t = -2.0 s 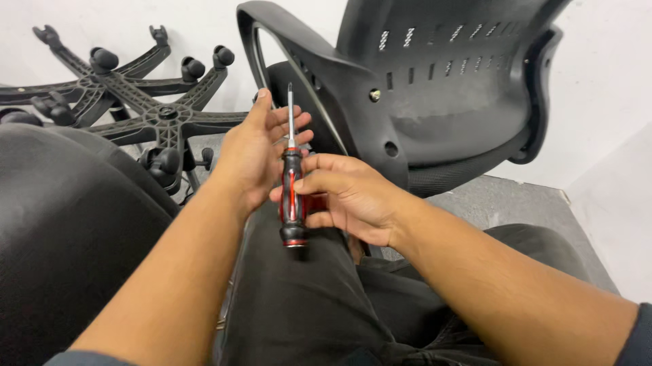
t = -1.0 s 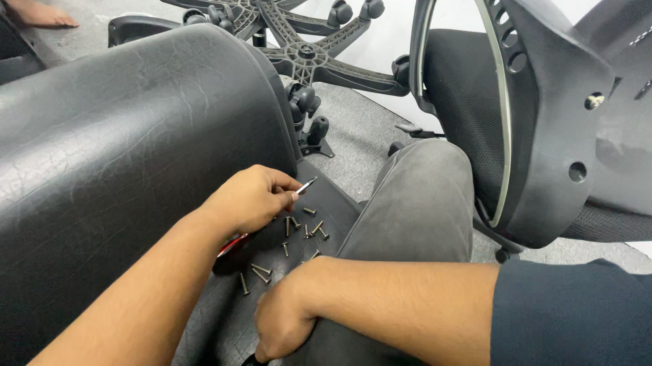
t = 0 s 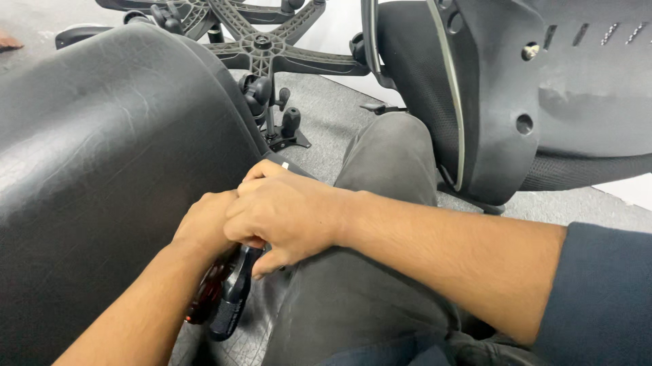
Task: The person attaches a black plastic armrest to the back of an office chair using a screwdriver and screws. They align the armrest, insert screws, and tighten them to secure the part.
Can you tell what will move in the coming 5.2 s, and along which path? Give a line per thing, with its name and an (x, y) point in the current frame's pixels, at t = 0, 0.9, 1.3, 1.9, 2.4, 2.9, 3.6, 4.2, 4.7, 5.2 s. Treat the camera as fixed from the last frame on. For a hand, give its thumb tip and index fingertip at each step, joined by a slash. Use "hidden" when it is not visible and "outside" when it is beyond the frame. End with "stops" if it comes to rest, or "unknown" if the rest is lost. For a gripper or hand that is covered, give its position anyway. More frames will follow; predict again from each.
black-handled screwdriver: (241, 272) (559, 205) outside outside outside outside outside outside outside outside
black office chair with armrests: (560, 81) (560, 81) (560, 81) (541, 81) (546, 82) (541, 82) (545, 70) stops
brass screw: (531, 51) (531, 51) (531, 51) (531, 51) (531, 51) (531, 51) (530, 65) (522, 68) stops
left hand: (246, 224)/(241, 220) (513, 86)/(546, 81) outside (504, 80)/(444, 52) (522, 78)/(492, 39) (516, 78)/(481, 44) (517, 79)/(487, 45) (516, 79)/(485, 51) (519, 79)/(488, 48) (515, 78)/(481, 48)
right hand: (259, 279)/(262, 244) (502, 180)/(496, 172) (637, 211)/(634, 179) (650, 205)/(625, 169) (648, 203)/(633, 167) (648, 178)/(626, 155) outside outside outside outside

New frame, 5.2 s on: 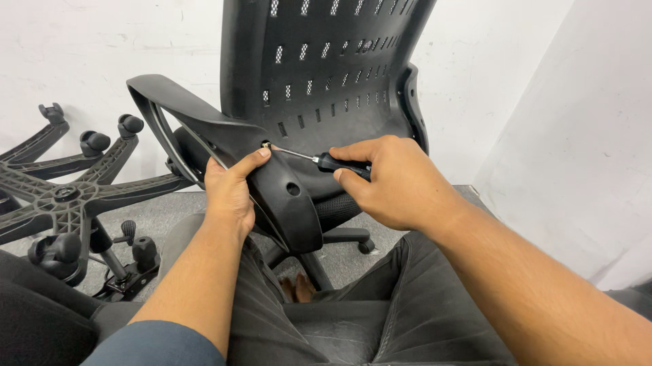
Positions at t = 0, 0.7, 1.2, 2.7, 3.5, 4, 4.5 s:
right hand: (340, 177)/(338, 156) (337, 163)/(332, 166) (331, 182)/(336, 164) (340, 159)/(338, 169) (340, 167)/(334, 180) (342, 175)/(341, 156) (336, 161)/(336, 178)

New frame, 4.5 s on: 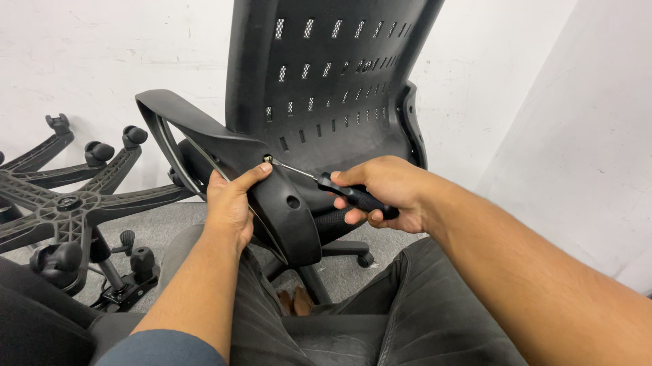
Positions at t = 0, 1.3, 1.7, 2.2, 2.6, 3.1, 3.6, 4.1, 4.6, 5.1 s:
right hand: (336, 176)/(337, 193) (332, 192)/(330, 170) (335, 185)/(330, 177) (328, 184)/(326, 163) (327, 185)/(323, 170) (327, 192)/(329, 175) (337, 179)/(333, 189) (334, 178)/(327, 169) (337, 192)/(341, 188) (330, 176)/(327, 177)

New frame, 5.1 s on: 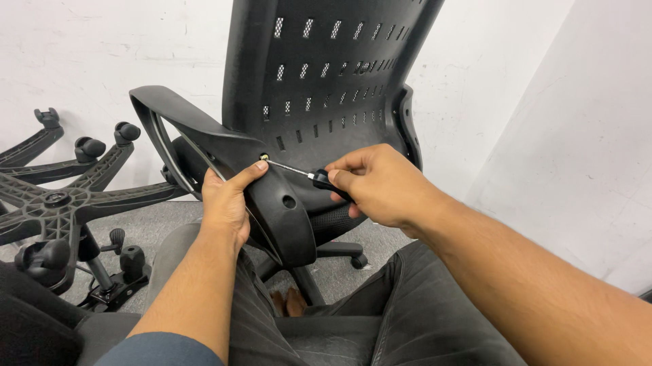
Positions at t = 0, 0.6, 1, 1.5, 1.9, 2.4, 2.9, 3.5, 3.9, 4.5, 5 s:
black-handled screwdriver: (323, 179) (321, 179) (324, 179) (334, 173) (336, 184) (344, 177) (342, 178) (335, 182) (342, 181) (339, 191) (373, 166)
black office chair with armrests: (315, 134) (317, 136) (317, 135) (318, 138) (322, 139) stops
right hand: (328, 174)/(326, 175) (323, 188)/(326, 177) (333, 192)/(335, 178) (352, 190)/(355, 168) (347, 194)/(345, 180) (359, 194)/(355, 175) (359, 199)/(353, 172) (346, 182)/(345, 196) (355, 200)/(349, 178) (357, 182)/(341, 196) (391, 164)/(366, 175)

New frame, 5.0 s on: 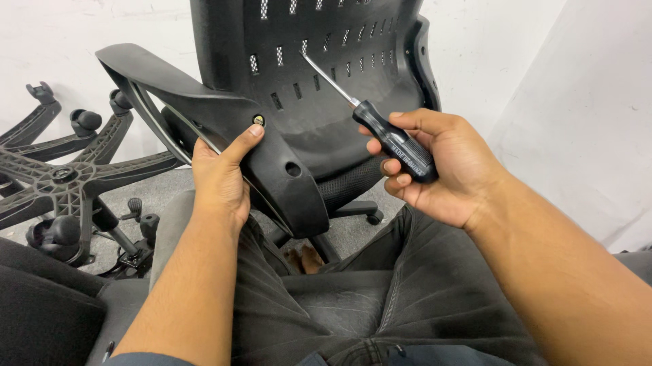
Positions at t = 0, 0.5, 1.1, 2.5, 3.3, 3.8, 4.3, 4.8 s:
black-handled screwdriver: (372, 120) (265, 154) (140, 237) (214, 164) (405, 129) (413, 131) stops
brass screw: hidden hidden hidden (173, 200) (360, 137) (366, 140) (365, 139) (371, 141)
left hand: (260, 130)/(234, 116) (211, 158)/(191, 146) (144, 327)/(140, 309) (176, 201)/(185, 217) (295, 169)/(224, 163) (329, 185)/(222, 163) (323, 186)/(215, 159) (293, 184)/(185, 145)
right hand: (394, 116)/(364, 132) (306, 153)/(262, 164) (139, 210)/(143, 245) (184, 202)/(186, 191) (368, 140)/(365, 133) (381, 141)/(373, 135) (377, 140)/(370, 134) (382, 142)/(375, 136)

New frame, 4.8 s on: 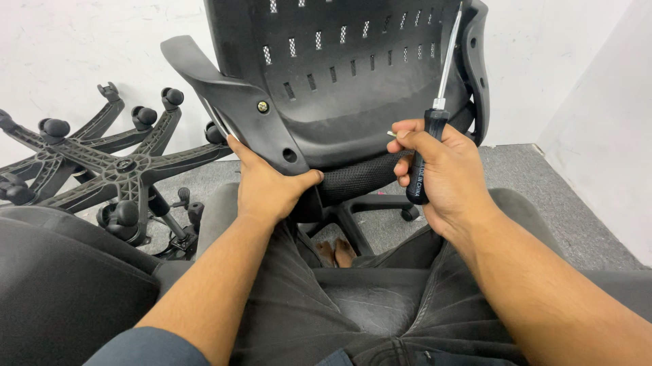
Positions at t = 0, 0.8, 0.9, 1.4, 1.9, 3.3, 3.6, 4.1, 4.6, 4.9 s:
black-handled screwdriver: (436, 122) (474, 131) (475, 130) (462, 127) (455, 127) (493, 115) (471, 116) (467, 114) (460, 122) (459, 129)
black office chair with armrests: (341, 100) (334, 100) (334, 98) (320, 95) (310, 94) (303, 96) (303, 96) (311, 89) stops
brass screw: (392, 133) (429, 137) (429, 137) (419, 132) (414, 130) (415, 94) (418, 90) (425, 92) (418, 98) (419, 96)
left hand: (317, 177)/(220, 138) (259, 165)/(209, 130) (254, 161)/(207, 124) (220, 146)/(175, 111) (203, 135)/(179, 129) (414, 103)/(410, 101) (417, 98)/(417, 93) (420, 103)/(421, 99) (415, 108)/(415, 104) (416, 104)/(414, 100)
right hand: (403, 134)/(397, 128) (438, 137)/(438, 133) (439, 137)/(439, 131) (425, 136)/(425, 130) (414, 138)/(418, 133) (475, 102)/(464, 115) (471, 92)/(443, 102) (461, 97)/(447, 104) (460, 99)/(446, 111) (453, 109)/(441, 114)

